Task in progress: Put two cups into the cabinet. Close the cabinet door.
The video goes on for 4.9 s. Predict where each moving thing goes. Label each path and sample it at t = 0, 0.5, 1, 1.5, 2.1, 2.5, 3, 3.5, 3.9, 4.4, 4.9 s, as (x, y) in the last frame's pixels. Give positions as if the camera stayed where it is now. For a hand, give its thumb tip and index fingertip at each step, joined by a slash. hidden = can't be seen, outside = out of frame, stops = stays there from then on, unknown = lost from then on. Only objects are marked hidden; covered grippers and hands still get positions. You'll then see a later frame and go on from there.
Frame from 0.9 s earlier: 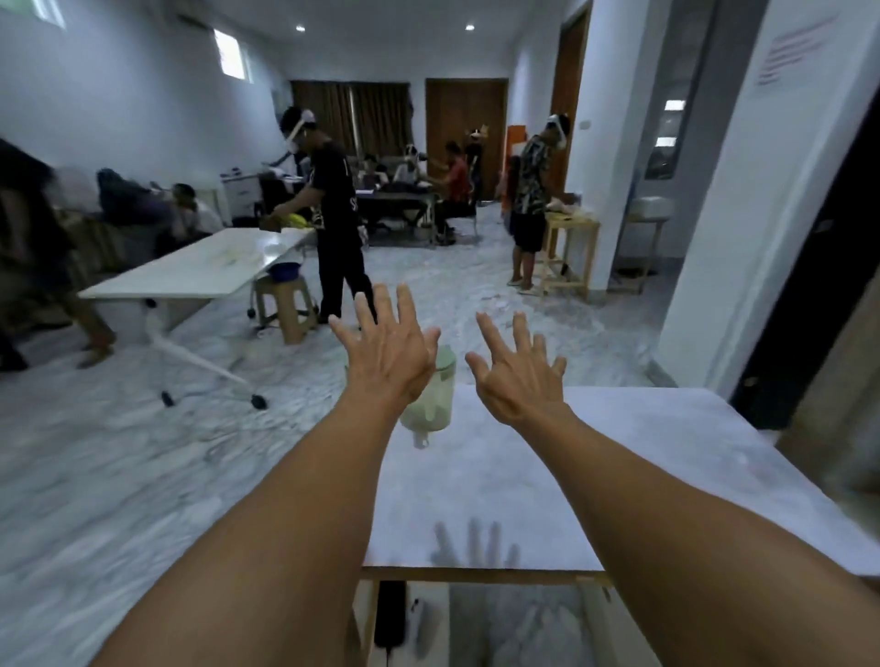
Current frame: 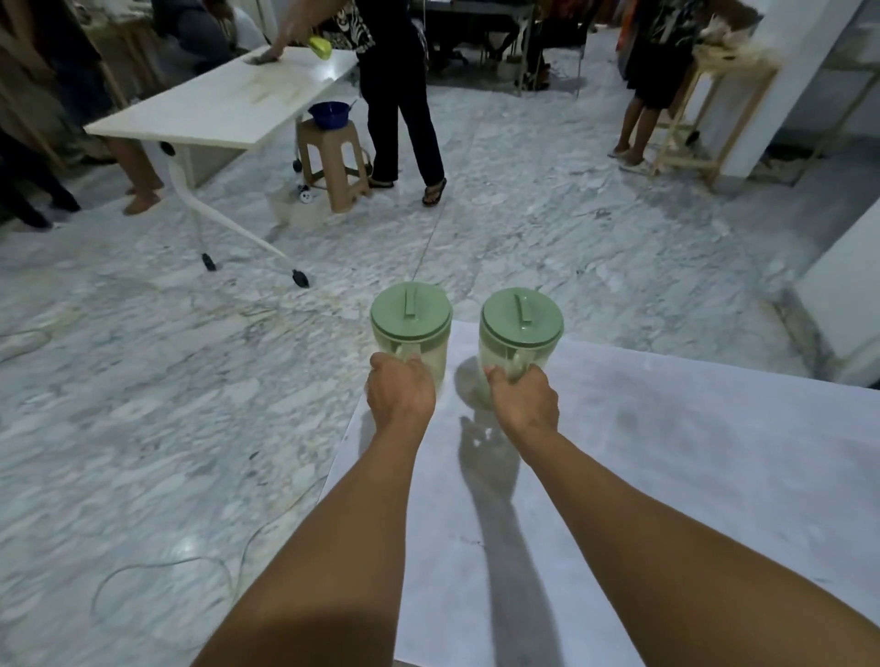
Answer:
translucent green lidded cup: (411, 337) (490, 338) hidden hidden hidden hidden hidden hidden hidden hidden hidden
translucent green lidded cup: (518, 344) (643, 357) hidden hidden hidden hidden hidden hidden hidden hidden hidden
left hand: (408, 357)/(386, 366) (486, 312)/(457, 328) unknown
right hand: (495, 363)/(512, 376) (640, 366)/(643, 379) unknown

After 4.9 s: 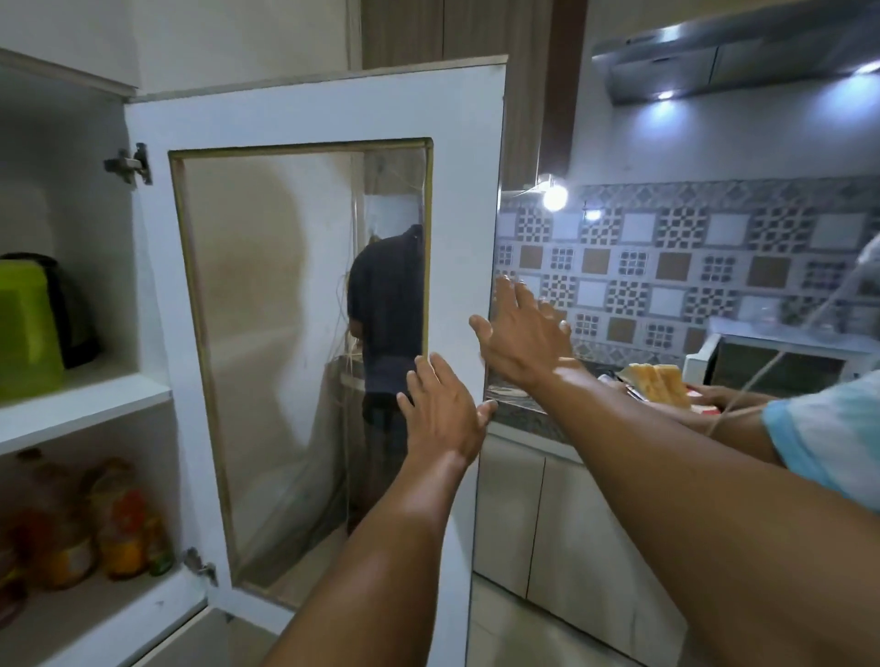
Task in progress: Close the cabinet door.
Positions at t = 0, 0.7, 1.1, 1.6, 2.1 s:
wood-framed glass cabinet door: (323, 371) (299, 382) (156, 368) outside outside
left hand: (491, 397)/(431, 350) (460, 456)/(400, 390) (183, 625)/(90, 508) outside outside
right hand: (476, 314)/(505, 276) (429, 328)/(456, 310) outside/(102, 376) outside outside

